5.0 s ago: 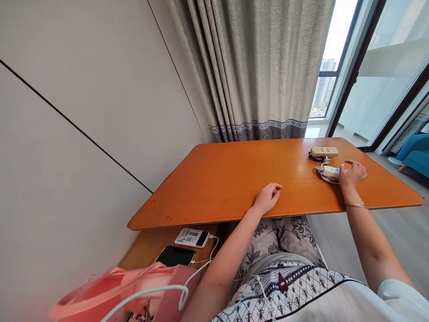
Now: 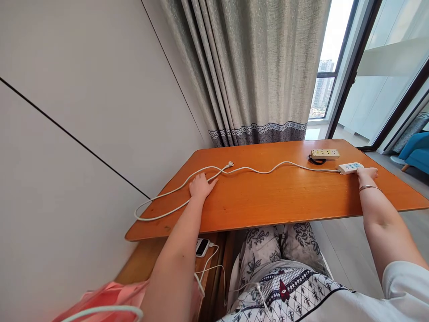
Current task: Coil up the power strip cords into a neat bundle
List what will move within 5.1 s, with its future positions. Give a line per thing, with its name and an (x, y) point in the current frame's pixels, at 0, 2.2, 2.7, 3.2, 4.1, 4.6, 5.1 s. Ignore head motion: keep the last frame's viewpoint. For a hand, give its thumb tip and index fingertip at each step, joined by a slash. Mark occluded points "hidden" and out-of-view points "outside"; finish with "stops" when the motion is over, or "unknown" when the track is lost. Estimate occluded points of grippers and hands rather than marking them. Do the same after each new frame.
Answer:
small white power strip with white cord: (351, 167) hidden (337, 167) stops
cream power strip with black cord: (324, 154) (322, 118) (362, 150) (362, 163) (354, 172) (341, 176) (351, 175)
left hand: (215, 179)/(207, 175) (261, 157)/(256, 142) (221, 144)/(221, 129) (208, 148)/(211, 143) (203, 144)/(203, 140) (204, 179)/(198, 183) (217, 192)/(214, 191)
right hand: (353, 161)/(360, 159) (314, 130)/(338, 104) (352, 154)/(365, 142) (357, 169)/(361, 158) (355, 179)/(353, 170) (346, 181)/(342, 177) (296, 192)/(290, 174)

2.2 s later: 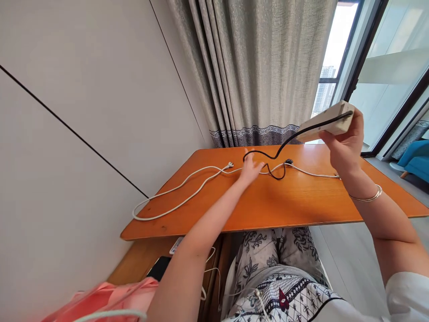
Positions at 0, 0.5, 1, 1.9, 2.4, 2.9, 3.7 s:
cream power strip with black cord: (325, 123) (364, 156) (363, 168) (355, 177) (342, 181) (352, 180) (350, 180)
left hand: (262, 159)/(258, 144) (222, 145)/(224, 130) (209, 148)/(213, 143) (205, 144)/(205, 140) (204, 179)/(198, 182) (217, 193)/(213, 191) (234, 183)/(236, 172)
right hand: (318, 135)/(342, 109) (353, 160)/(366, 148) (358, 174)/(362, 163) (355, 184)/(353, 175) (346, 186)/(342, 181) (296, 195)/(290, 177) (258, 166)/(258, 167)

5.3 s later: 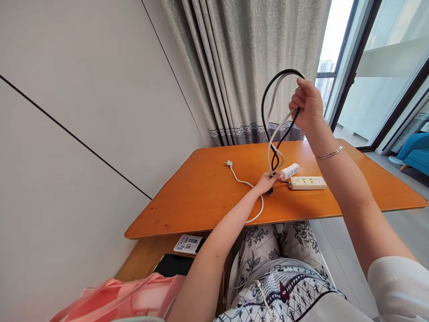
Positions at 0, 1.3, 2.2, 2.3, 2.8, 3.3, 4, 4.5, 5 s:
small white power strip with white cord: (289, 172) (258, 174) (257, 173) (257, 173) (266, 176) hidden hidden (271, 174) (272, 173)
cream power strip with black cord: (308, 182) (274, 187) (273, 185) (273, 185) (286, 186) (284, 191) (283, 190) (291, 189) (289, 191)
right hand: (293, 73)/(301, 91) (314, 126)/(316, 128) (310, 178)/(307, 178) (309, 182)/(304, 182) (266, 225)/(257, 225) (255, 153)/(260, 149) (268, 157)/(269, 150) (269, 162)/(267, 159) (274, 167)/(273, 173)

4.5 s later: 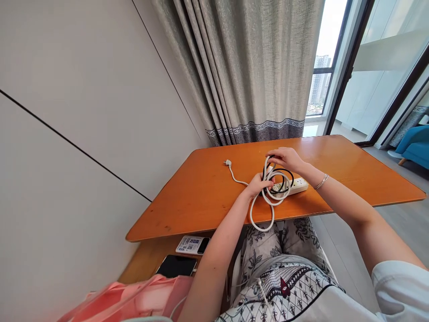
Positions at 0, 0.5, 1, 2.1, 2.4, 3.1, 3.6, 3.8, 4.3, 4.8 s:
small white power strip with white cord: (269, 172) (271, 171) (271, 172) (273, 170) (274, 167) (276, 167) (277, 167) (277, 167) (274, 166) (270, 172)
left hand: (274, 184)/(274, 183) (272, 184)/(272, 183) (273, 183)/(272, 180) (265, 179)/(261, 167) (265, 178)/(261, 169) (267, 177)/(269, 172) (265, 174)/(264, 173) (264, 173)/(263, 170) (274, 179)/(269, 176) (273, 180)/(271, 182)
right hand: (267, 160)/(265, 157) (272, 165)/(272, 171) (277, 167)/(274, 164) (265, 168)/(268, 170) (267, 169)/(267, 171) (273, 165)/(270, 158) (277, 174)/(268, 169) (270, 182)/(267, 168) (273, 169)/(274, 160) (272, 166)/(271, 163)

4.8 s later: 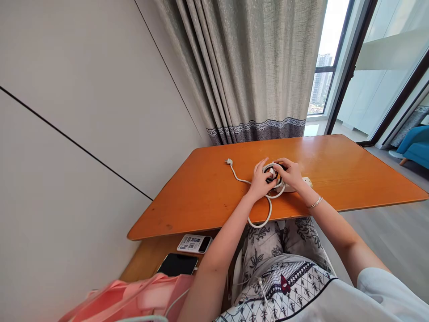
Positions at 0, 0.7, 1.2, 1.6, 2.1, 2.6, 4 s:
small white power strip with white cord: (272, 171) hidden hidden hidden hidden hidden (263, 197)
cream power strip with black cord: (294, 185) (288, 190) (290, 190) (289, 190) (294, 192) (293, 199) (288, 200)
left hand: (275, 179)/(272, 181) (277, 173)/(276, 174) (270, 170)/(264, 168) (290, 191)/(273, 162) (286, 186)/(276, 162) (270, 178)/(277, 164) (233, 144)/(239, 166)
right hand: (274, 165)/(273, 162) (276, 168)/(272, 162) (272, 172)/(273, 171) (275, 164)/(276, 165) (276, 160)/(277, 168) (286, 148)/(278, 160) (281, 144)/(283, 137)

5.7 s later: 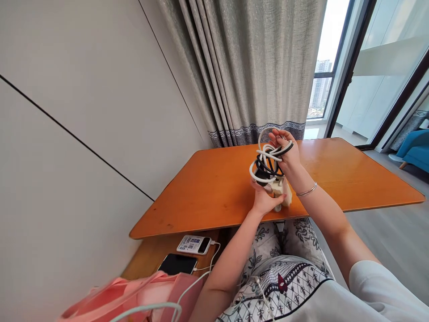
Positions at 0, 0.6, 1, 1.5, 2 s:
small white power strip with white cord: (267, 187) (260, 184) (262, 180) (245, 170) (199, 171)
cream power strip with black cord: (284, 191) (278, 191) (277, 193) (248, 190) (195, 187)
right hand: (274, 136)/(281, 133) (270, 138)/(273, 136) (286, 139)/(290, 139) (271, 158)/(272, 152) (267, 177)/(267, 173)

